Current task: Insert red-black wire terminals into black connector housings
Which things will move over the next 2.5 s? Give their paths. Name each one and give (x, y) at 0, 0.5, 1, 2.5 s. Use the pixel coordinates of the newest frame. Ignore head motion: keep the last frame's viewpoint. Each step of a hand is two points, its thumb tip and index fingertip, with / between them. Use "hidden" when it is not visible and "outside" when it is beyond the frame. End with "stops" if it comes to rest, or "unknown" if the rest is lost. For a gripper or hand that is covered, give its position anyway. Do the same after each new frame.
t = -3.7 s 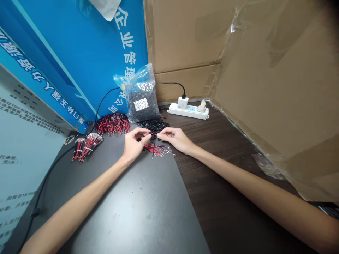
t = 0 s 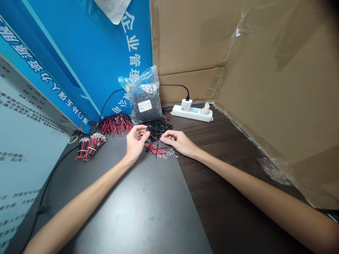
red-black wire with black connector: (154, 138) (151, 133) (119, 117) hidden
left hand: (151, 132)/(147, 128) (146, 128)/(141, 123) (117, 118)/(118, 112) (147, 137)/(148, 135)
right hand: (160, 139)/(161, 142) (159, 141)/(161, 143) (159, 152)/(158, 148) (163, 152)/(157, 146)

